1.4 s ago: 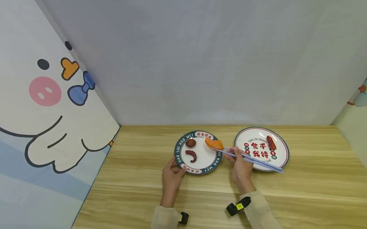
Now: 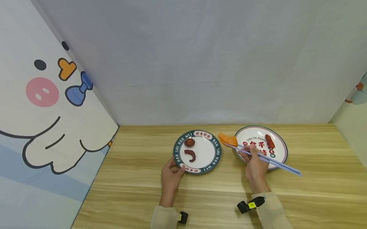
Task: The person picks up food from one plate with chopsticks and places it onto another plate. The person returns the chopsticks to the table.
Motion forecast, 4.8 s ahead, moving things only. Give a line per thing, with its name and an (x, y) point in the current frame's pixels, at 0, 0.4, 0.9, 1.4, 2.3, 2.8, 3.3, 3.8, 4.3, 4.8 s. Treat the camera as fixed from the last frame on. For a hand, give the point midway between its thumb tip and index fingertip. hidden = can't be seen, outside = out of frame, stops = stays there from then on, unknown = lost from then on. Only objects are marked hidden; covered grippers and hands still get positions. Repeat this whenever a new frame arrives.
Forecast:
pair of light blue chopsticks: (264, 159) (270, 160) (277, 161) (284, 162) (291, 163) (293, 163) (293, 163) (292, 161) stops
orange salmon slice: (228, 139) (234, 139) (242, 139) (248, 139) (256, 139) stops
right hand: (244, 143) (250, 143) (256, 144) (263, 144) (269, 144) (270, 144) (267, 144) stops

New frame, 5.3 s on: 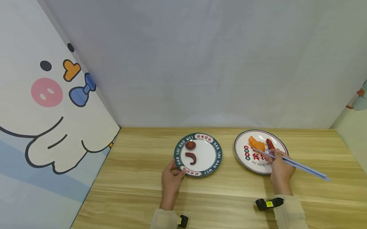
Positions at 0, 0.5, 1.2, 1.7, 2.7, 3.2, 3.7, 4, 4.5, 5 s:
pair of light blue chopsticks: (291, 163) (295, 163) (299, 164) (295, 164) (289, 162) (281, 162) (278, 163) (276, 163) (272, 163) (268, 164)
right hand: (267, 146) (269, 146) (271, 145) (267, 144) (260, 143) (254, 144) (251, 145) (249, 145) (245, 146) (241, 147)

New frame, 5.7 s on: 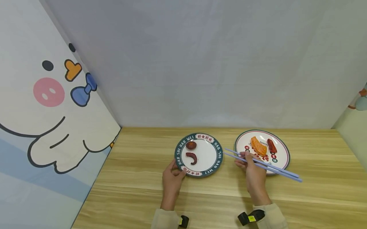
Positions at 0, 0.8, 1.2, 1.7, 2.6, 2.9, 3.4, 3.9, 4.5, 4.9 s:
pair of light blue chopsticks: (264, 165) (256, 166) (253, 166) (251, 165) (243, 164) (239, 164) (235, 164) (231, 164) (226, 162) (224, 160)
right hand: (237, 149) (231, 150) (229, 151) (227, 151) (221, 152) (217, 153) (214, 153) (210, 153) (207, 152) (205, 152)

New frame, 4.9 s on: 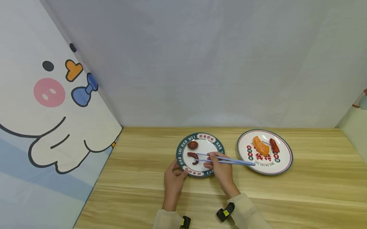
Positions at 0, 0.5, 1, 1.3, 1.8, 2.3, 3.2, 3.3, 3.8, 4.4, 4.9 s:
pair of light blue chopsticks: (225, 160) (222, 159) (221, 158) (220, 158) (223, 159) (221, 158) (230, 159) (231, 159) (235, 160) (238, 160) (242, 159)
curved dark red octopus tentacle: (195, 156) (195, 156) (196, 156) (196, 156) (198, 156) (197, 156) (200, 156) (201, 155) (203, 155) (206, 153) (209, 152)
right hand: (206, 152) (203, 150) (202, 149) (202, 149) (205, 149) (203, 149) (211, 148) (213, 148) (216, 148) (220, 148) (222, 147)

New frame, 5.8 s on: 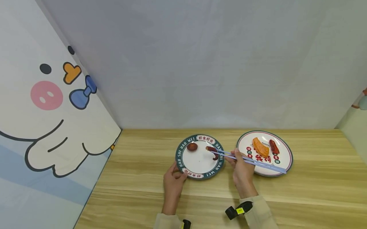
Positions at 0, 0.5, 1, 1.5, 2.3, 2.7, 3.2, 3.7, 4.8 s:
pair of light blue chopsticks: (249, 161) (253, 161) (258, 162) (264, 162) (271, 164) (276, 166) (284, 168) (291, 171) (305, 178)
curved dark red octopus tentacle: (214, 151) (217, 150) (222, 149) (228, 148) (234, 148) (238, 149) (246, 149) (251, 150) (263, 155)
right hand: (230, 147) (233, 146) (238, 147) (246, 145) (256, 146) (260, 147) (264, 148) (268, 150) (282, 156)

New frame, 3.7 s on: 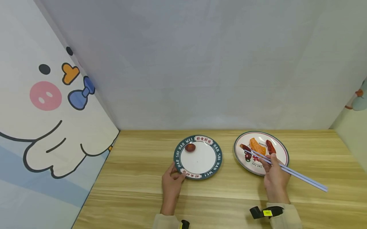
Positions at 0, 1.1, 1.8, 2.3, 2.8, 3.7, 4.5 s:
pair of light blue chopsticks: (286, 170) (299, 177) (304, 180) (308, 180) (309, 180) (312, 180) (303, 175)
curved dark red octopus tentacle: (248, 150) (259, 155) (264, 158) (266, 160) stops
right hand: (265, 150) (277, 156) (281, 159) (283, 159) (283, 159) (284, 158) (275, 154)

